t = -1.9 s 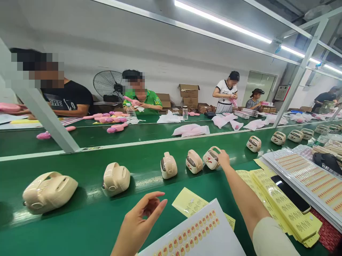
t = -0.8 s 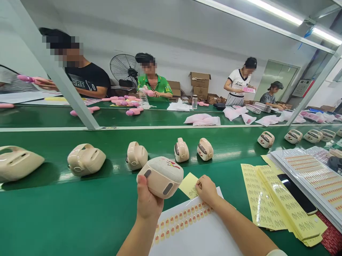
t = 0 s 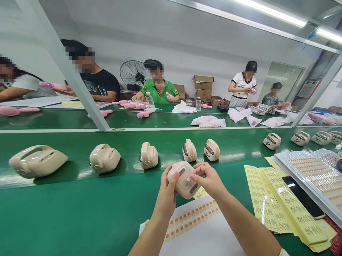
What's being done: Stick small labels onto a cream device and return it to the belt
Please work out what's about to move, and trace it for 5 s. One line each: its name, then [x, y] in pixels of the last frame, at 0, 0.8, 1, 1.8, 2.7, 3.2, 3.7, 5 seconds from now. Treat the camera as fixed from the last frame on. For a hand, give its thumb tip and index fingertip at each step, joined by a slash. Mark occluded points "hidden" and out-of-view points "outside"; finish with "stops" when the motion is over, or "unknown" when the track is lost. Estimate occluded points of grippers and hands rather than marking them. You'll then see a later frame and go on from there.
cream portable speaker: [184, 179] [184, 179] [180, 179] [128, 170] [158, 175] [159, 177] [153, 178] [182, 189]
left hand: [178, 169]/[173, 165] [177, 170]/[172, 166] [172, 168]/[171, 166] [93, 177]/[120, 154] [132, 178]/[149, 159] [136, 177]/[154, 160] [137, 179]/[143, 164] [185, 207]/[181, 173]
right hand: [187, 177]/[190, 179] [189, 177]/[189, 180] [193, 177]/[191, 182] [149, 226]/[151, 222] [169, 169]/[174, 178] [168, 170]/[181, 155] [152, 173]/[131, 171] [187, 181]/[186, 182]

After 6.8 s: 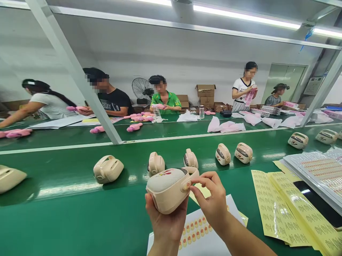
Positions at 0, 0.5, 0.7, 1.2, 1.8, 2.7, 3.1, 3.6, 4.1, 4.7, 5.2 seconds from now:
cream portable speaker: [170, 189] [169, 190] [172, 189] [187, 183] [182, 182] [195, 183] [204, 182] [204, 182] [208, 184] [203, 161] [207, 159]
yellow label sheet: hidden hidden hidden hidden hidden [241, 154] [241, 154] [241, 154] [241, 154] [245, 161] [263, 206]
left hand: [143, 193]/[160, 174] [140, 210]/[146, 179] [146, 213]/[142, 181] [144, 213]/[152, 181] [139, 192]/[154, 172] [153, 189]/[166, 172] [157, 189]/[171, 171] [165, 188]/[176, 176] [182, 202]/[167, 171] [194, 174]/[201, 161] [197, 171]/[202, 170]
right hand: [192, 185]/[188, 183] [188, 186]/[188, 183] [187, 187]/[188, 182] [186, 191]/[194, 183] [196, 185]/[202, 185] [190, 187]/[197, 191] [188, 192]/[194, 172] [192, 182]/[189, 173] [214, 164]/[212, 157] [251, 163]/[243, 160] [275, 214]/[261, 203]

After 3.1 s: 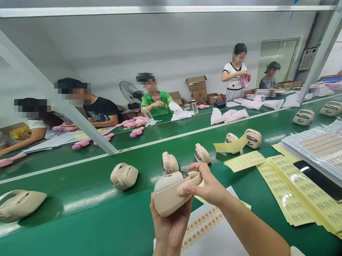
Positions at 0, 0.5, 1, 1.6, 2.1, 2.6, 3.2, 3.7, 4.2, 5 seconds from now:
cream portable speaker: hidden hidden [193, 191] [197, 156] [206, 154] [211, 154] stops
cream portable speaker: [232, 140] [232, 140] [232, 140] [232, 140] [232, 140] [232, 140] [232, 140] [232, 140] [246, 139] [246, 161]
white sheet of orange stickers: [206, 231] [206, 231] [206, 231] [206, 231] [206, 231] [206, 231] [206, 231] [240, 215] [225, 217] [214, 236]
yellow label sheet: [231, 146] [231, 146] [231, 146] [241, 150] [265, 189] [266, 192] [273, 185] [280, 190] [285, 193] [285, 193]
left hand: [152, 193]/[164, 174] [160, 191]/[170, 178] [178, 203]/[160, 174] [193, 170]/[198, 157] [196, 166]/[202, 164] unknown
right hand: [182, 192]/[188, 171] [187, 181]/[183, 172] [211, 158]/[208, 151] [249, 151]/[240, 149] [276, 196]/[263, 187] [283, 187]/[285, 170] [285, 179]/[290, 163] [268, 170]/[271, 158] [247, 136]/[248, 135] [254, 164]/[254, 158]

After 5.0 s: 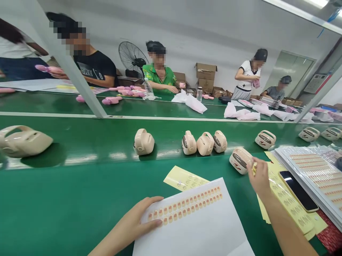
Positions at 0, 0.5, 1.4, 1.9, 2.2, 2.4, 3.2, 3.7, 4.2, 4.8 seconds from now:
white sheet of orange stickers: [192, 222] [198, 222] [204, 228] [201, 227] [199, 224] [198, 225] [199, 226] [193, 225] stops
left hand: [158, 215]/[163, 199] [169, 228]/[174, 200] [205, 213]/[208, 190] [203, 211]/[209, 198] [188, 215]/[191, 188] [183, 220]/[188, 195] [182, 214]/[180, 190] [141, 197]/[134, 186] [135, 204]/[131, 186] [166, 217]/[170, 203]

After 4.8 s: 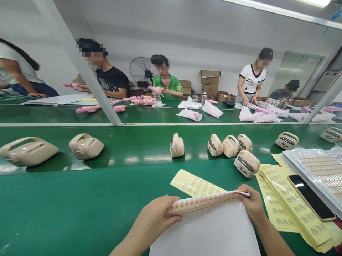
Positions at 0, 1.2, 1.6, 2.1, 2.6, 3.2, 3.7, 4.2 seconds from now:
white sheet of orange stickers: [206, 226] [205, 222] [210, 221] [206, 217] [202, 213] [198, 223] [182, 233] [197, 211]
yellow label sheet: [197, 186] [197, 186] [197, 186] [197, 186] [197, 186] [197, 186] [197, 184] [221, 170]
left hand: [178, 218]/[181, 205] [203, 195]/[199, 203] [209, 198]/[203, 209] [192, 199]/[198, 177] [178, 198]/[185, 176] [172, 200]/[173, 191] [151, 216]/[156, 210] [179, 190]/[168, 200]
right hand: [234, 194]/[235, 197] [213, 193]/[214, 196] [213, 198]/[213, 200] [224, 189]/[226, 195] [229, 181]/[231, 187] [227, 186]/[232, 195] [210, 200]/[204, 193] [229, 170]/[222, 173]

